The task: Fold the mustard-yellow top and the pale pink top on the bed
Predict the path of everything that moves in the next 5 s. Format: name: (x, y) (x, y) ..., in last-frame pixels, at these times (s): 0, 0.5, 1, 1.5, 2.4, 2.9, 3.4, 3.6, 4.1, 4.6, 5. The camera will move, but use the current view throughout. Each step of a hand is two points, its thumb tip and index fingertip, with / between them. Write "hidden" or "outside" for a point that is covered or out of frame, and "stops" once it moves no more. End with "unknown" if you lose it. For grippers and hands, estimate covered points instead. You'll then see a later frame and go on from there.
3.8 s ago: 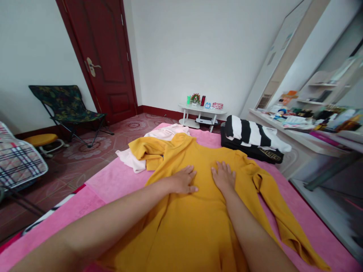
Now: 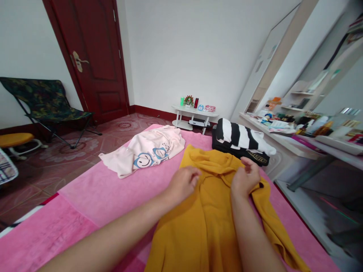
mustard-yellow long-sleeved top: (209, 206) (209, 196) (206, 191) (211, 209) (213, 218) (217, 212) (212, 214) (212, 214) (207, 218) (213, 213) (212, 208)
left hand: (197, 186)/(202, 183) (193, 183)/(194, 172) (194, 185)/(197, 171) (197, 185)/(196, 172) (207, 202)/(207, 182) (205, 198)/(206, 182) (203, 196)/(202, 178) (198, 189)/(200, 185) (177, 162)/(182, 165) (197, 179)/(199, 182) (198, 180)/(201, 182)
right hand: (241, 169)/(240, 159) (201, 152)/(204, 155) (207, 151)/(207, 147) (203, 164)/(197, 161) (232, 203)/(223, 196) (237, 174)/(239, 171) (292, 153)/(294, 147) (287, 160)/(291, 151) (249, 176)/(243, 177) (217, 168)/(219, 170) (219, 171)/(222, 173)

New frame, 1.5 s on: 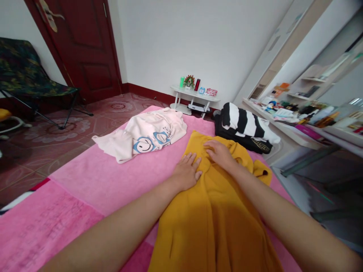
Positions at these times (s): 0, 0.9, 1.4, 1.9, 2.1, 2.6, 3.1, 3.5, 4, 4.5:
mustard-yellow long-sleeved top: (214, 193) (218, 203) (219, 196) (216, 199) (216, 198) (219, 207) (218, 199) (216, 193) (220, 190) (218, 188)
left hand: (202, 172)/(200, 159) (214, 189)/(212, 169) (211, 185)/(212, 168) (209, 183)/(208, 164) (204, 176)/(206, 171) (182, 148)/(187, 152) (204, 166)/(205, 169) (205, 167)/(207, 169) (204, 151)/(210, 150) (213, 156)/(215, 149)
right hand: (208, 151)/(202, 148) (241, 191)/(232, 184) (241, 161)/(243, 158) (308, 143)/(310, 136) (300, 150)/(305, 141) (287, 171)/(277, 171) (225, 156)/(225, 157) (224, 158)/(226, 160) (241, 160)/(241, 160) (233, 164)/(228, 155)

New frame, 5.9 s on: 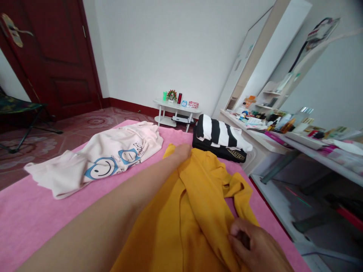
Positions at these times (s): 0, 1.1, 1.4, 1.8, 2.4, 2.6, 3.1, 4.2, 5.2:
mustard-yellow long-sleeved top: (192, 206) (189, 216) (192, 213) (193, 217) (185, 233) outside (186, 230) (178, 212) (176, 216)
left hand: (190, 153)/(191, 152) (170, 162)/(167, 151) (167, 161)/(170, 156) (185, 183)/(188, 174) (177, 171)/(184, 171) unknown
right hand: (233, 237)/(237, 243) outside outside (226, 218)/(229, 208) (218, 172)/(204, 167) (159, 240)/(142, 231) (224, 264)/(207, 236) (186, 214)/(171, 204) (189, 212)/(178, 202)

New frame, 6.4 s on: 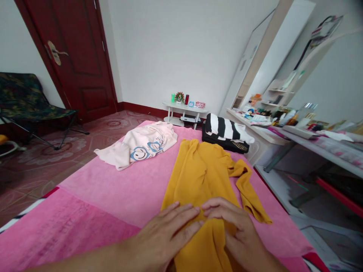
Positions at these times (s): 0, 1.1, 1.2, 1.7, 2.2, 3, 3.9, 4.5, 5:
mustard-yellow long-sleeved top: (201, 193) (200, 190) (203, 175) (203, 181) (193, 178) stops
left hand: outside/(205, 221) (184, 191)/(188, 184) (194, 186)/(203, 181) (200, 157)/(199, 150) (182, 147)/(186, 143) (188, 141)/(186, 140) (196, 142)/(191, 143) (190, 139)/(188, 139) (192, 146)/(194, 143)
right hand: (217, 224)/(206, 224) (212, 201)/(211, 197) (204, 203)/(199, 194) (198, 212)/(194, 207) (191, 149)/(190, 146) (192, 152)/(190, 151) stops

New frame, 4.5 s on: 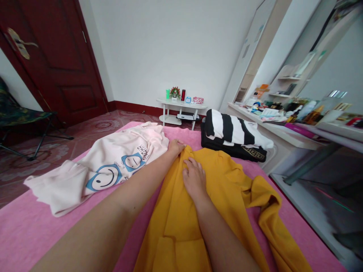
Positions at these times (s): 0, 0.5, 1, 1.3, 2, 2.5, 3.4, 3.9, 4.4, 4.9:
mustard-yellow long-sleeved top: (189, 207) (189, 210) (192, 226) outside outside outside outside outside outside (184, 228)
left hand: (185, 145)/(183, 145) (188, 156)/(191, 151) (181, 182)/(182, 178) (202, 218)/(201, 196) outside/(223, 250) (208, 267)/(225, 256) (195, 148)/(200, 147) (179, 116)/(185, 117) (159, 165)/(164, 162) (176, 158)/(176, 152)
right hand: (187, 169)/(184, 160) (185, 169)/(183, 162) (179, 181)/(184, 166) (204, 270)/(191, 239) outside outside unknown

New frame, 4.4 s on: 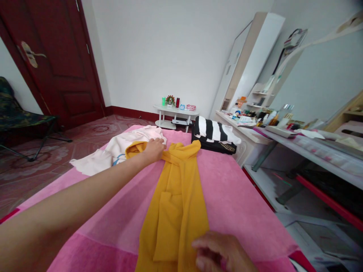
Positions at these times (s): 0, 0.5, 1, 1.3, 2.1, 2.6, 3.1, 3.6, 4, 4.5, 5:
mustard-yellow long-sleeved top: (179, 204) (178, 188) (181, 181) (179, 179) (180, 179) (178, 179) (177, 183) (175, 188) stops
left hand: (162, 151)/(165, 150) (173, 149)/(172, 146) (177, 151)/(173, 151) (173, 150)/(171, 152) (173, 155)/(173, 153) (171, 154)/(170, 153) (173, 151)/(171, 151) (157, 149)/(155, 146) (136, 141)/(140, 137) (131, 166)/(131, 162) (130, 168)/(128, 164)
right hand: (197, 257)/(192, 254) (189, 178)/(186, 175) (202, 142)/(200, 140) (194, 141)/(192, 138) (193, 150)/(190, 148) (187, 147)/(186, 141) (179, 158)/(182, 150) (178, 161)/(180, 155) stops

